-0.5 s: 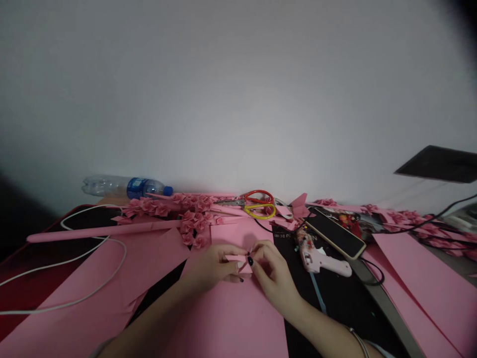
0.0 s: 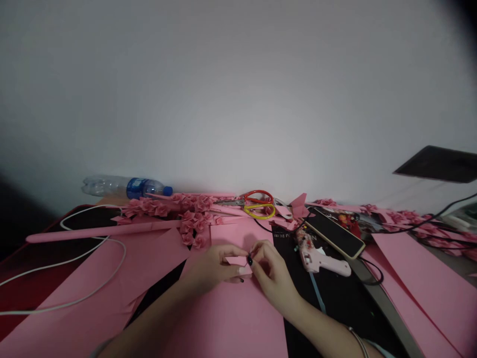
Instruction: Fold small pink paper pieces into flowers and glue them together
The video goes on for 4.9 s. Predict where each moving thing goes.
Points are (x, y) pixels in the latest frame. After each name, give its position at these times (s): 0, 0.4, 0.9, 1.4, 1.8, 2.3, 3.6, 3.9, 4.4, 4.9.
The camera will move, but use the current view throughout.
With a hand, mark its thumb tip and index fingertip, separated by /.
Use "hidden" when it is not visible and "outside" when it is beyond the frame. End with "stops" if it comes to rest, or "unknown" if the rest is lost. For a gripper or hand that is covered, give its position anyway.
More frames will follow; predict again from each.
left hand: (251, 273)/(248, 257) (251, 272)/(249, 256) (250, 273)/(249, 256) (250, 274)/(249, 257) (249, 270)/(249, 253) (251, 269)/(247, 249) (247, 280)/(250, 256) (250, 279)/(250, 255) (244, 263)/(241, 240) (244, 273)/(246, 244)
right hand: (253, 260)/(257, 270) (251, 258)/(257, 267) (254, 258)/(258, 268) (253, 257)/(258, 267) (254, 254)/(256, 263) (249, 257)/(260, 275) (248, 264)/(257, 281) (248, 265)/(257, 282) (249, 260)/(254, 279) (247, 261)/(254, 272)

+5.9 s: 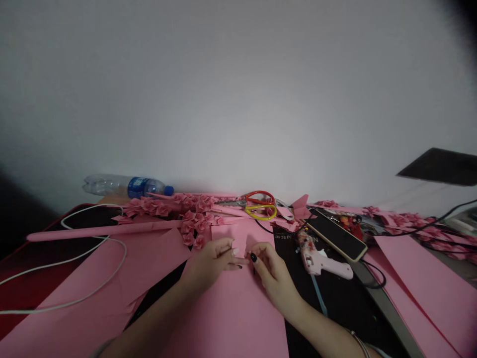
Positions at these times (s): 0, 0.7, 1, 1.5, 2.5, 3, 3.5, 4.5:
small pink folded paper piece: (241, 249) (242, 264) (239, 264) (238, 261) (234, 261) (232, 260) stops
left hand: (247, 252)/(235, 256) (249, 260)/(246, 271) (246, 256)/(243, 263) (246, 251)/(245, 259) (241, 245)/(243, 242) (241, 245)/(242, 240) (237, 240)/(240, 238) (246, 272)/(242, 236)
right hand: (253, 255)/(249, 257) (255, 266)/(237, 251) (256, 269)/(235, 250) (254, 271)/(236, 246) (252, 278)/(232, 250) (249, 279)/(230, 250) (246, 279)/(228, 253) (255, 275)/(230, 254)

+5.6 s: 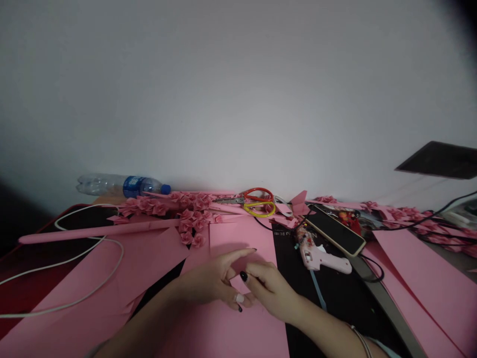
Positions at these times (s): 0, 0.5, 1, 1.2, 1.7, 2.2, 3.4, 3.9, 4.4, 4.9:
small pink folded paper piece: (240, 284) (242, 278) (240, 275) (240, 265) (236, 259) (237, 263) (240, 261) (238, 261) (239, 263) (235, 254)
left hand: (248, 307)/(257, 251) (251, 294)/(255, 253) (249, 290)/(255, 254) (249, 273)/(252, 255) (240, 265)/(250, 250) unknown
right hand: (246, 276)/(258, 289) (245, 268)/(241, 285) (242, 268)/(245, 288) (244, 265)/(249, 288) (248, 260)/(245, 255) (245, 266)/(235, 257) (252, 267)/(241, 253) (252, 262)/(241, 258) (252, 262)/(241, 256) (250, 265)/(234, 246)

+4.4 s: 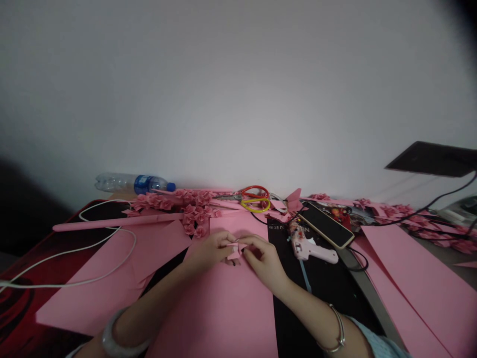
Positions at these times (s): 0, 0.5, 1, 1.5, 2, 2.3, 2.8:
small pink folded paper piece: (235, 251) (232, 243) (233, 244) (237, 253) (237, 261) (237, 262) (239, 255)
left hand: (244, 248)/(236, 247) (237, 232)/(234, 236) (238, 239)/(234, 232) (243, 255)/(244, 238) (244, 265)/(246, 248) (243, 263)/(245, 249) (239, 254)/(242, 237)
right hand: (247, 251)/(236, 245) (244, 253)/(230, 235) (244, 254)/(229, 235) (244, 246)/(243, 249) (243, 251)/(249, 265) (243, 251)/(249, 267) (245, 245)/(254, 261)

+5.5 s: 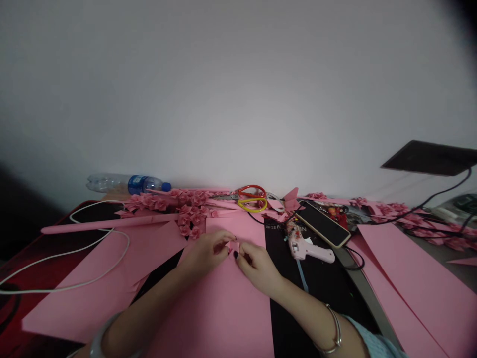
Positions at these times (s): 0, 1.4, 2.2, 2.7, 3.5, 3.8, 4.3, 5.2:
left hand: (227, 249)/(233, 245) (239, 243)/(233, 252) (241, 250)/(226, 254) (238, 237)/(230, 252) (237, 244)/(227, 257) (236, 248)/(226, 259) (239, 246)/(230, 259) (244, 259)/(229, 260)
right hand: (239, 256)/(246, 264) (242, 250)/(247, 261) (242, 250)/(247, 261) (241, 248)/(247, 260) (240, 245)/(246, 260) (240, 247)/(244, 260) stops

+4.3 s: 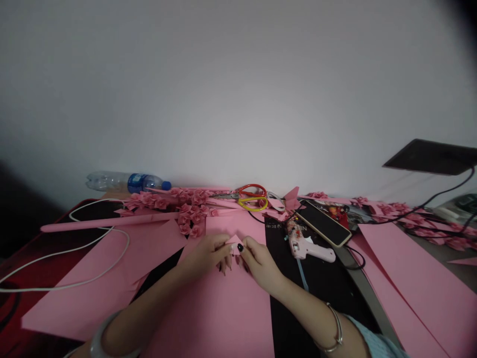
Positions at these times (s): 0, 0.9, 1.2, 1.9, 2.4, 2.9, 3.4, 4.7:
left hand: (239, 245)/(230, 258) (244, 258)/(229, 259) (241, 262)/(223, 256) (237, 251)/(229, 260) (236, 245)/(222, 261) (236, 244)/(229, 263) (240, 248)/(233, 264) (239, 251)/(232, 265)
right hand: (239, 245)/(243, 259) (240, 248)/(247, 263) (240, 249)/(247, 263) (241, 253)/(247, 263) (238, 260)/(245, 268) (232, 263)/(231, 276) (235, 257)/(232, 274) (240, 249)/(239, 246)

